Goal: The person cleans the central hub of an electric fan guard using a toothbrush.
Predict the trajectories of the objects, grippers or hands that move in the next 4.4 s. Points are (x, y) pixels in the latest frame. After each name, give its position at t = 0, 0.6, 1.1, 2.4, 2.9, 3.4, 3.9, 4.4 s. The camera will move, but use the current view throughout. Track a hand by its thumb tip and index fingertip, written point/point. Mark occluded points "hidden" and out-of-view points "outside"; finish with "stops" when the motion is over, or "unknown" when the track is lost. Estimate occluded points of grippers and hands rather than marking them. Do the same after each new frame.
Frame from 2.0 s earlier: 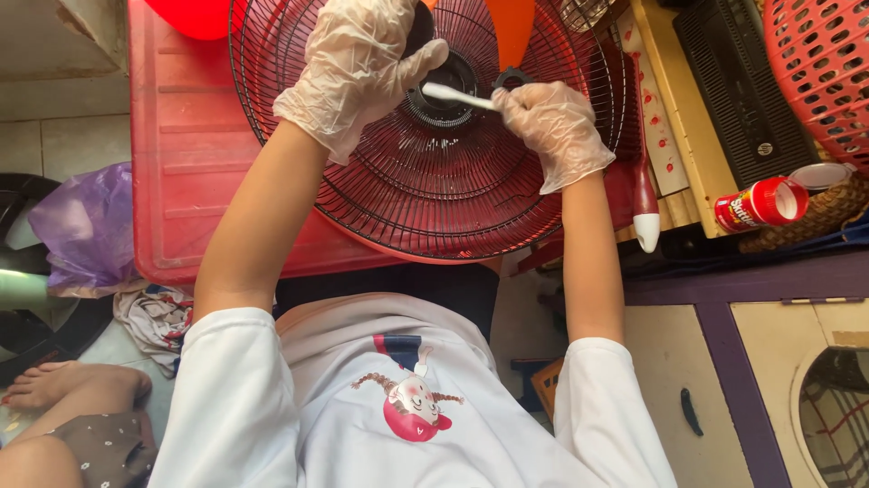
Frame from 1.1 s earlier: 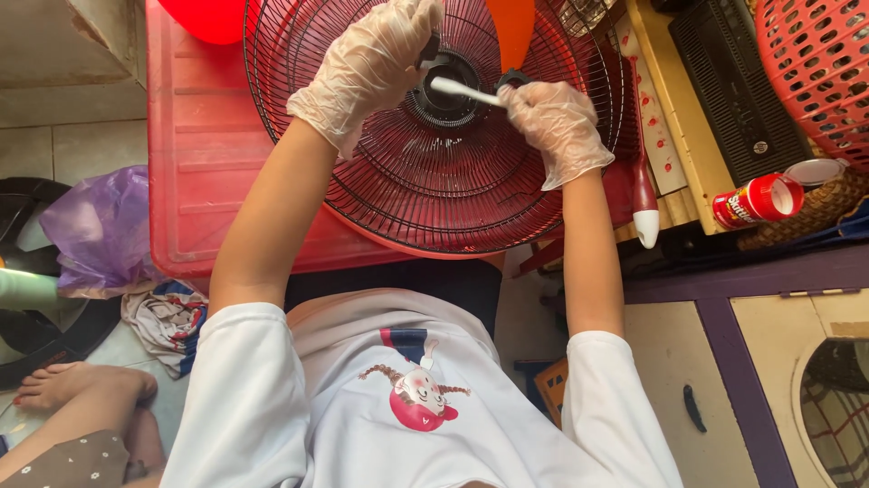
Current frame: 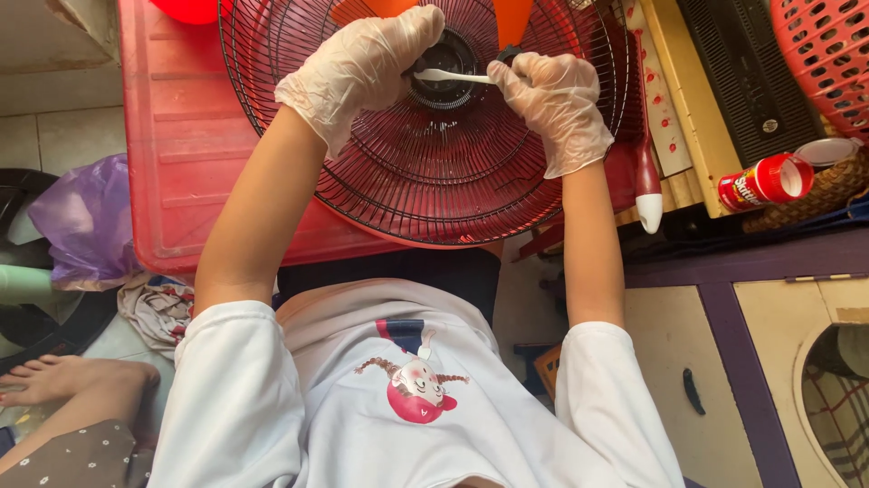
left hand: (396, 67)/(425, 34) (411, 86)/(443, 59) (417, 62)/(436, 40) (387, 82)/(425, 42) (384, 102)/(419, 61) (400, 102)/(421, 58) (390, 100)/(422, 51) (395, 103)/(419, 67)

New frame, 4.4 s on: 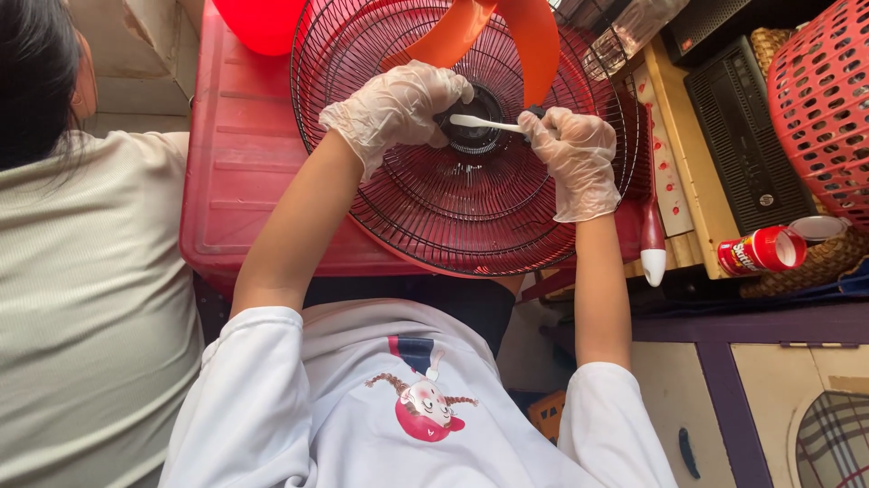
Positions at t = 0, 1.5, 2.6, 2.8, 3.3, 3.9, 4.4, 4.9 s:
white toothbrush: (497, 125) (502, 121) (489, 133) (498, 129) (505, 113) (512, 106) (516, 98) (516, 99)
round black fan blade cap: (452, 118) (447, 119) (443, 113) (447, 112) (446, 110) (461, 80) stops
left hand: (430, 138)/(457, 110) (426, 137)/(461, 97) (424, 141)/(454, 97) (429, 140)/(455, 100) (431, 133)/(451, 93) (465, 117)/(471, 62) (481, 119)/(469, 52) (476, 115)/(459, 61)
right hand: (522, 114)/(546, 140) (536, 97)/(546, 136) (519, 105)/(542, 143) (526, 101)/(545, 138) (542, 94)/(553, 139) (547, 91)/(550, 137) (553, 90)/(552, 138) (554, 89)/(551, 134)

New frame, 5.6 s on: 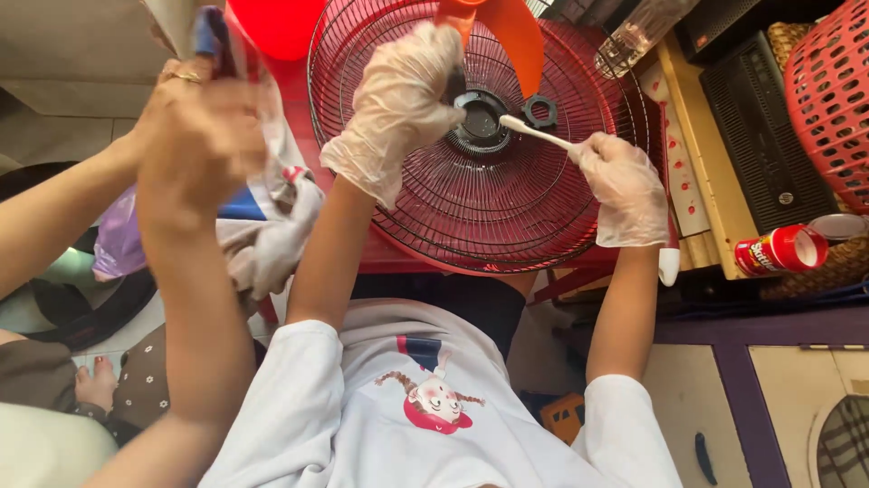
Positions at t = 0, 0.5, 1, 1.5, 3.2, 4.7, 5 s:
white toothbrush: (546, 137) (571, 164) (539, 178) (590, 184) (581, 215) (607, 266) (606, 262)
round black fan blade cap: (455, 87) (446, 149) (445, 159) (415, 108) (493, 157) (519, 200) (523, 211)
black wire fan guard: (479, 123) (479, 123) (479, 123) (479, 123) (504, 116) (510, 110) (507, 109)
orange fan blade: (482, 19) (482, 19) (482, 19) (482, 19) (519, 28) (444, 54) (442, 58)
black plastic lock nut ring: (540, 111) (540, 111) (540, 111) (540, 111) (575, 106) (604, 89) (598, 88)
left hand: (458, 102)/(450, 59) (444, 166)/(438, 120) (453, 171)/(446, 120) (438, 120)/(411, 83) (218, 194)/(193, 188) (248, 149)/(249, 103) (252, 162)/(249, 98)
right hand: (576, 145)/(578, 159) (592, 176)/(597, 191) (560, 191)/(564, 206) (615, 198)/(614, 206) (641, 229)/(639, 231) (674, 266)/(678, 274) (667, 253)/(671, 269)

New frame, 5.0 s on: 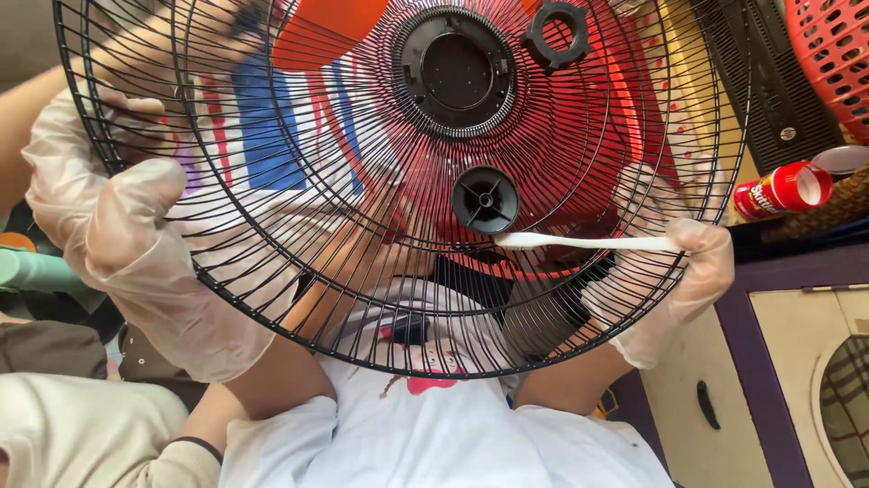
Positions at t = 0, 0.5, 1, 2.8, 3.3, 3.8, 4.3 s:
white toothbrush: (591, 243) (591, 247) (621, 255) (594, 220) (558, 173) (556, 202) (594, 173)
round black fan blade cap: (485, 199) (487, 204) (511, 211) (501, 183) (484, 141) (480, 161) (515, 137)
black wire fan guard: (455, 72) (456, 80) (480, 96) (467, 71) (462, 61) (458, 78) (474, 80)
orange fan blade: (333, 24) (338, 32) (373, 50) (371, 28) outside (399, 15) outside
black plastic lock nut ring: (557, 35) (554, 47) (574, 65) (564, 48) (546, 33) (537, 54) (540, 50)
left hand: (148, 184)/(125, 104) (163, 183)/(118, 107) (179, 164)/(154, 106) (178, 145)/(160, 114) (241, 116)/(239, 100) (264, 111)/(257, 73) (313, 120)/(318, 101)
right hand: (661, 226)/(667, 246) (652, 240)/(668, 248) (685, 237)/(701, 253) (669, 205)/(675, 205) (613, 168)/(624, 165) (634, 190)/(630, 157) (676, 153)/(717, 122)

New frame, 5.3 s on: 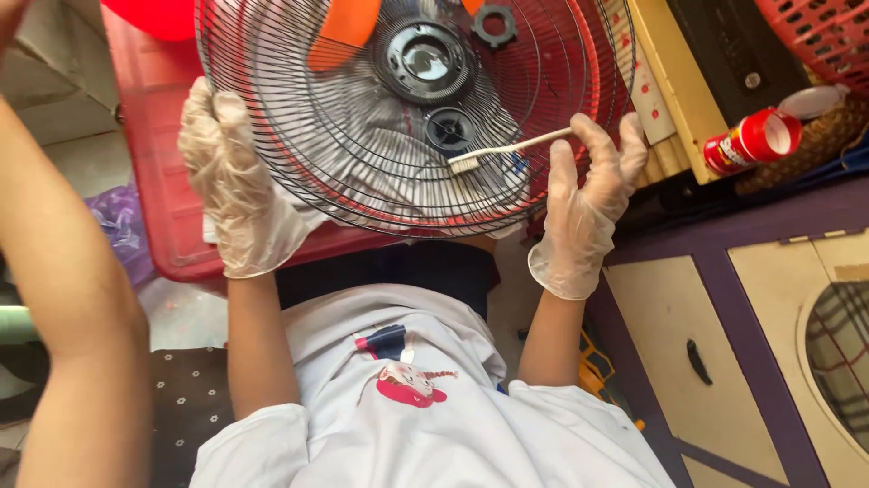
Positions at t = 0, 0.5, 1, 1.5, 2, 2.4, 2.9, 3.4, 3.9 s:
white toothbrush: (511, 148) (503, 170) (465, 76) (489, 71) (469, 102) (474, 82) (461, 96) (470, 94) (465, 100)
round black fan blade cap: (449, 130) (449, 130) (449, 130) (449, 130) (427, 129) (414, 109) outside outside (352, 8)
black wire fan guard: (424, 61) (430, 77) stops
left hand: (218, 97)/(228, 76) (260, 53)/outside (400, 27)/(390, 25) (424, 87)/(422, 62) (431, 169)/(445, 108) (426, 148)/(407, 88) (383, 36)/outside (382, 32)/outside (390, 35)/outside
right hand: (558, 146)/(574, 121) (540, 170)/(554, 156) (498, 84)/(505, 91) (521, 76)/(525, 87) (494, 95)/(498, 110) (491, 91)/(500, 103) (486, 101)/(484, 111) (498, 96)/(495, 107) (495, 102)/(492, 111)

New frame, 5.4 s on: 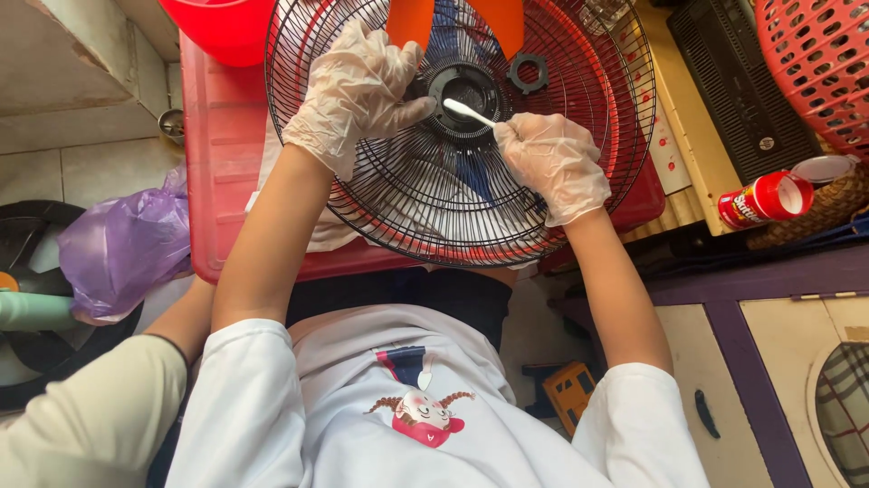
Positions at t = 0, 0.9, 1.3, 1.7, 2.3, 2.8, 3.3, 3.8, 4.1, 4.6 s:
white toothbrush: (485, 119) (494, 122) (506, 108) (489, 114) (482, 116) (521, 82) (515, 89) (513, 103) (524, 117) (503, 133)
round black fan blade cap: (411, 89) (414, 101) (408, 108) (408, 104) (424, 88) (466, 99) (463, 90) (461, 99) (463, 100) (456, 93)
left hand: (428, 101)/(402, 55) (409, 124)/(423, 74) (417, 144)/(412, 78) (410, 141)/(393, 92) (419, 103)/(434, 52) (459, 117)/(459, 79) (456, 119)/(458, 82) (447, 122)/(458, 92) (437, 117)/(462, 92) (432, 103)/(451, 81)
right hand: (512, 120)/(524, 140) (519, 121)/(529, 146) (520, 114)/(539, 141) (503, 116)/(523, 144) (508, 113)/(522, 137) (541, 94)/(550, 121) (537, 100)/(549, 128) (534, 108)/(547, 129) (544, 121)/(558, 142) (528, 138)/(538, 155)

